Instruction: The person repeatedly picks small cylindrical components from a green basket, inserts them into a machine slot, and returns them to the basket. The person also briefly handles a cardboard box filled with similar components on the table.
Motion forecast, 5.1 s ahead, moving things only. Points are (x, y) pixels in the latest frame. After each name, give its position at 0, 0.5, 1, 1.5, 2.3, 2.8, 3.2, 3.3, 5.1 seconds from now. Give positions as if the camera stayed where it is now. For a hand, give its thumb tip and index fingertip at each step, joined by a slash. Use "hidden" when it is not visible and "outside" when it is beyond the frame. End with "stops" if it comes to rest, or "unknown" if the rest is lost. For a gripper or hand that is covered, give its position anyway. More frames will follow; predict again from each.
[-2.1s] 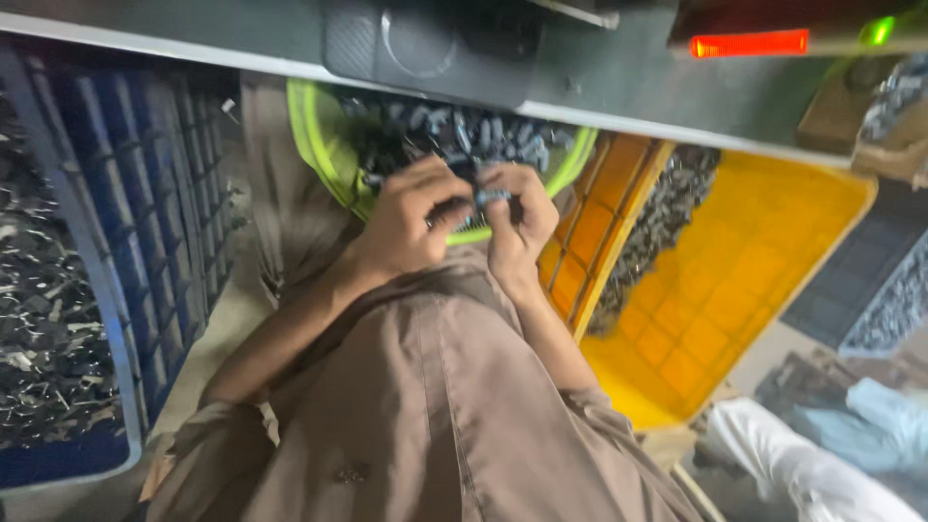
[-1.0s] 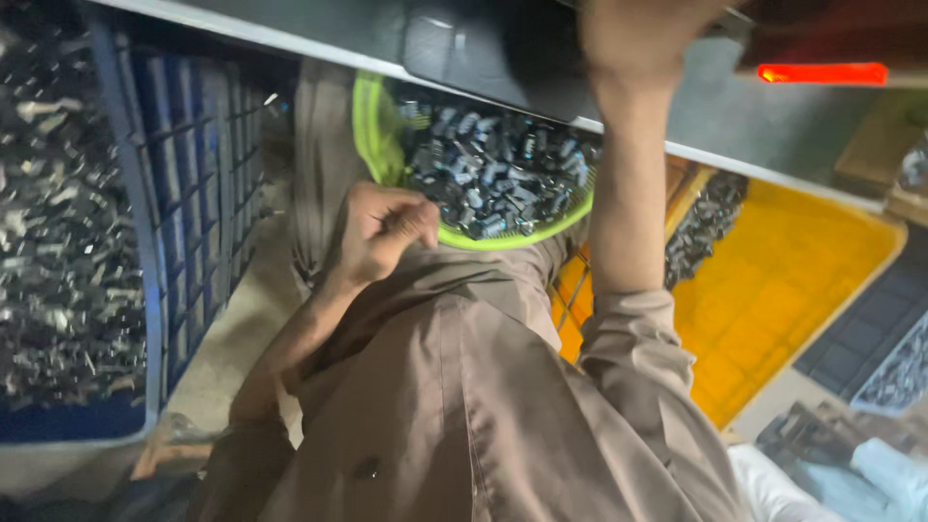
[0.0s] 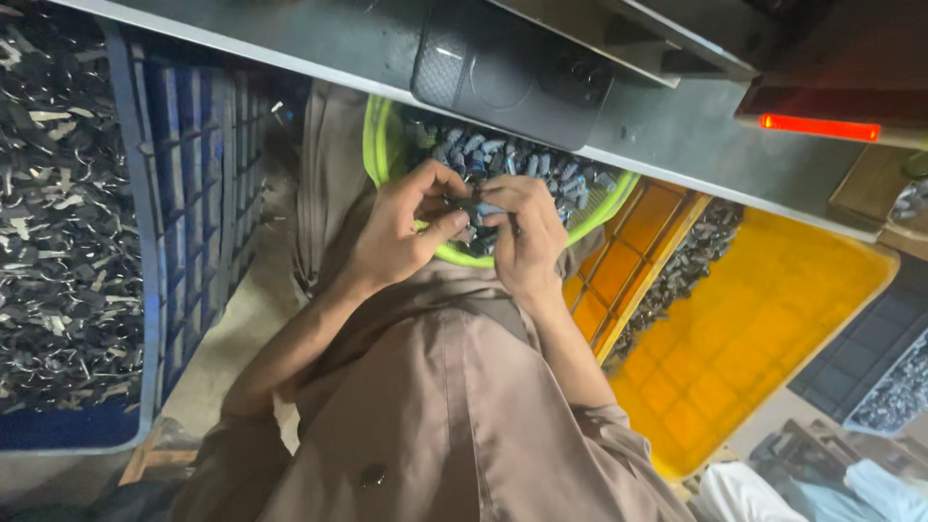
small blue-gray cylindrical component: hidden hidden hidden hidden (493, 208) (659, 53) hidden hidden hidden
bunch of small black metal clips: hidden (441, 230) hidden hidden (433, 221) (426, 199) (421, 182) (423, 183) hidden
left hand: (464, 216)/(466, 192) (453, 230)/(458, 221) (429, 218)/(435, 232) (399, 218)/(409, 236) (458, 220)/(458, 216) (454, 185)/(454, 178) (456, 193)/(454, 172) (457, 193)/(455, 173) (419, 208)/(425, 209)
right hand: (501, 214)/(490, 198) (496, 204)/(532, 201) (723, 2)/(763, 7) (676, 45)/(687, 25) (498, 201)/(520, 193) (645, 78)/(707, 93) unknown

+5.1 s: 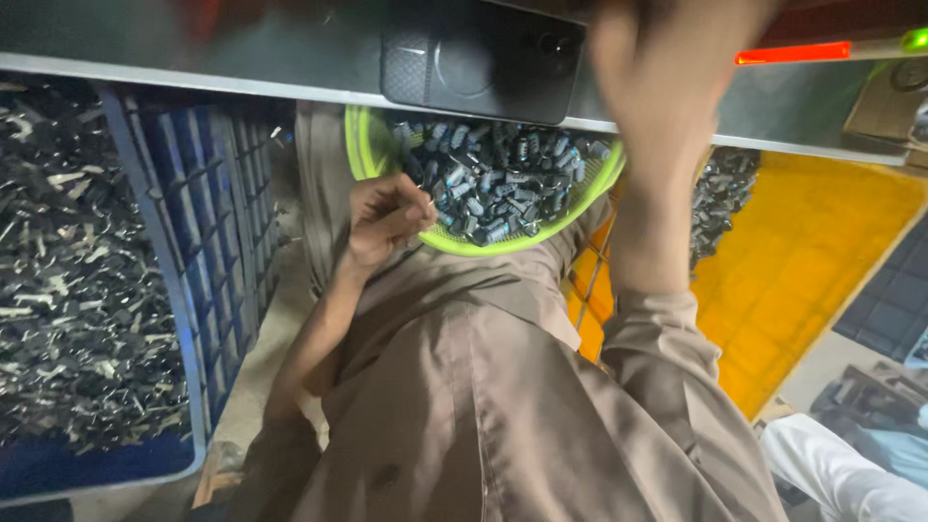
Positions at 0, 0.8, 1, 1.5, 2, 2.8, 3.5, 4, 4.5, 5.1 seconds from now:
bunch of small black metal clips: hidden hidden hidden hidden hidden hidden hidden hidden (434, 187) (425, 223)
left hand: (417, 207)/(423, 207) (458, 197)/(455, 182) (458, 195)/(455, 185) (446, 188)/(451, 184) (433, 184)/(442, 180) (445, 195)/(448, 186) (445, 195)/(453, 197) (435, 200)/(441, 212) (462, 208)/(457, 182) (439, 224)/(445, 199)
right hand: outside (477, 192)/(485, 179) (483, 192)/(496, 190) outside (493, 183)/(458, 157) (460, 187)/(486, 180) outside (475, 203)/(460, 176) (484, 194)/(479, 180) (463, 193)/(490, 181)

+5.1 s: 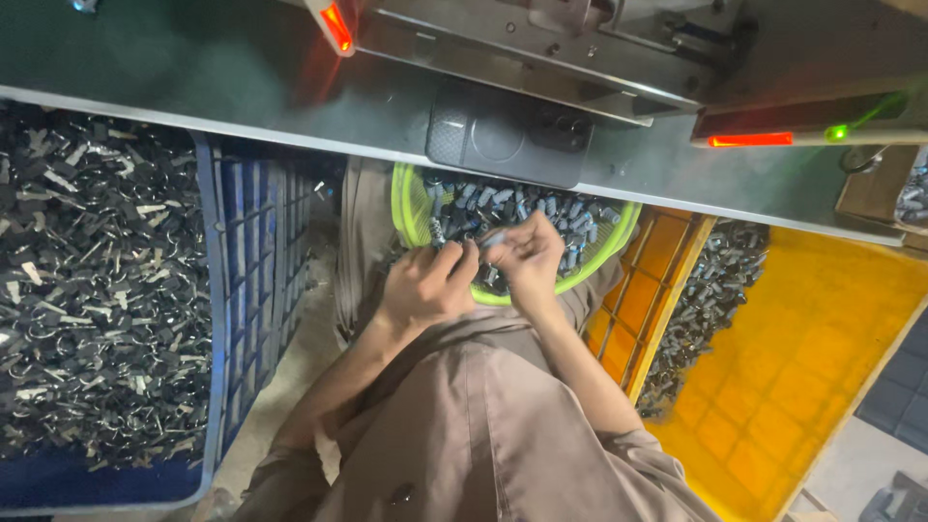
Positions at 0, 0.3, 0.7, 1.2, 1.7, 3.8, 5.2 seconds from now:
small blue-gray cylindrical component: (494, 239) (577, 188) hidden hidden hidden hidden hidden
bunch of small black metal clips: (449, 267) (444, 281) (433, 272) (428, 278) (454, 258) hidden hidden
left hand: (461, 272)/(469, 249) (486, 288)/(466, 280) (472, 270)/(455, 281) (461, 287)/(455, 286) (446, 257)/(449, 243) outside (56, 30)/(106, 44)
right hand: (485, 246)/(510, 238) (569, 183)/(613, 180) unknown

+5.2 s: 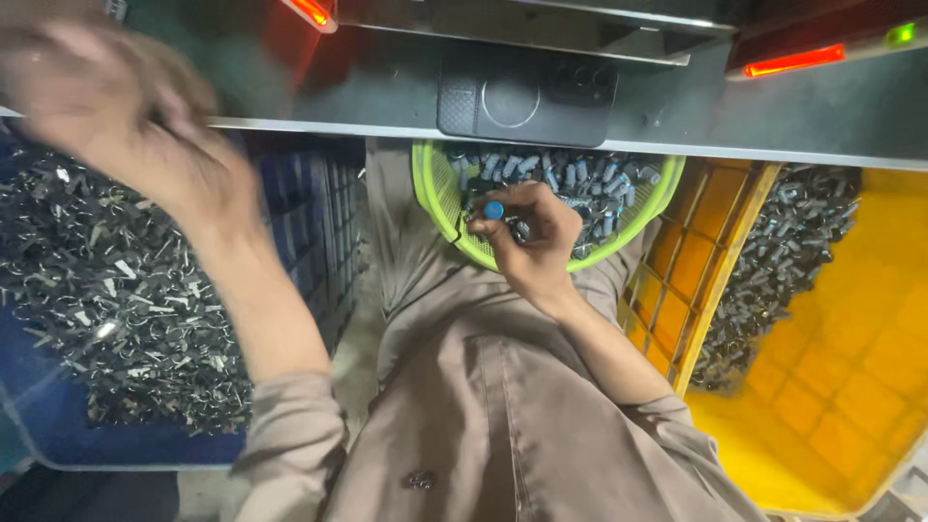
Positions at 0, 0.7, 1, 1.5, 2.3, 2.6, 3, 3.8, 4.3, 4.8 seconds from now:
small cylindrical component with blue end: (494, 210) (506, 214) (505, 237) (495, 244) (489, 246) (491, 249) (492, 252) (665, 31) hidden hidden
left hand: (91, 52)/(133, 58) outside (464, 252)/(463, 254) (477, 260)/(474, 254) (463, 280)/(463, 263) (469, 293)/(471, 267) (467, 276)/(472, 270) (419, 245)/(406, 244) (420, 240)/(412, 239) (392, 209)/(379, 209)
right hand: (480, 216)/(495, 199) (496, 222)/(497, 200) (496, 246)/(497, 222) (484, 248)/(488, 223) (483, 254)/(486, 226) (486, 253)/(490, 225) (490, 254)/(490, 229) (689, 33)/(727, 13) (652, 66)/(653, 25) (684, 33)/(707, 51)

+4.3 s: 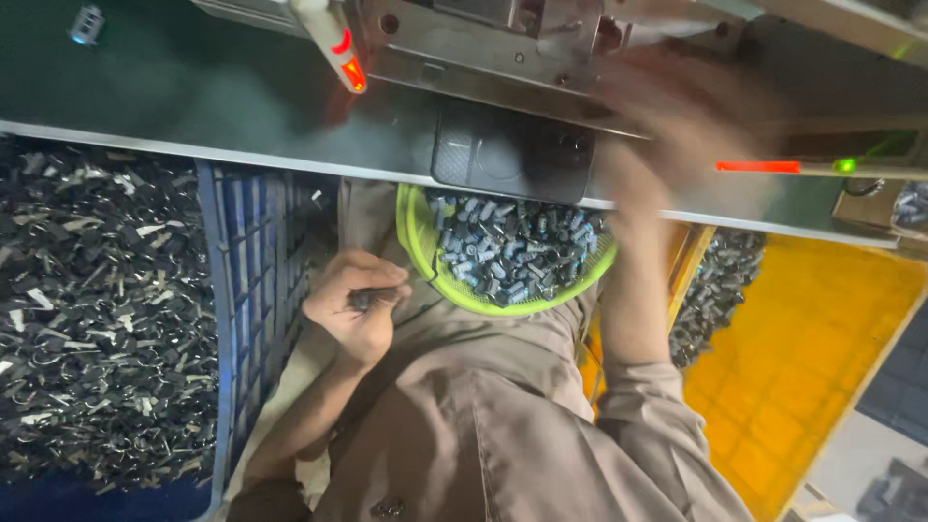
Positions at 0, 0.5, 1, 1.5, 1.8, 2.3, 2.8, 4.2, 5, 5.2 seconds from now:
small cylindrical component with blue end: hidden hidden (460, 261) (469, 290) (467, 299) (481, 305) (486, 299) (504, 269) hidden hidden
left hand: (399, 279)/(393, 279) (375, 248)/(361, 248) (391, 228)/(409, 226) (428, 331)/(425, 325) (458, 319)/(451, 322) (475, 326)/(462, 329) (484, 315)/(472, 318) (172, 105)/(165, 88) unknown
right hand: (627, 140)/(630, 107) (667, 126)/(684, 141) (440, 284)/(418, 271) (468, 290)/(465, 274) (466, 293)/(473, 285) (483, 299)/(485, 290) (490, 308)/(495, 295) (511, 282)/(518, 266) (630, 160)/(637, 149) (669, 98)/(657, 78)

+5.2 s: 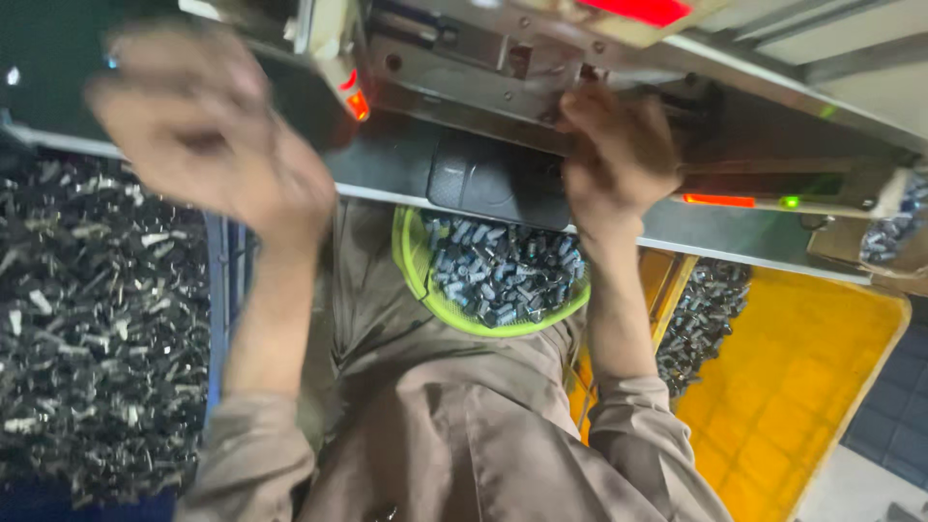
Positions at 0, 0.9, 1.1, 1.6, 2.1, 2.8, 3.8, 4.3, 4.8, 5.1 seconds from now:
left hand: (259, 100)/(233, 117) (525, 120)/(528, 100) (532, 117)/(530, 97) (543, 99)/(535, 66) (524, 113)/(521, 95) (525, 233)/(523, 219) (433, 113)/(455, 98) (451, 65)/(463, 50) (433, 72)/(438, 51) (478, 59)/(498, 40)
right hand: (649, 135)/(637, 117) (535, 289)/(536, 292) (528, 279)/(528, 282) (513, 282)/(516, 284) (499, 287)/(499, 294) (537, 277)/(553, 257) (491, 285)/(507, 277) (498, 294)/(502, 290) (484, 303)/(487, 301) (478, 301)/(486, 292)

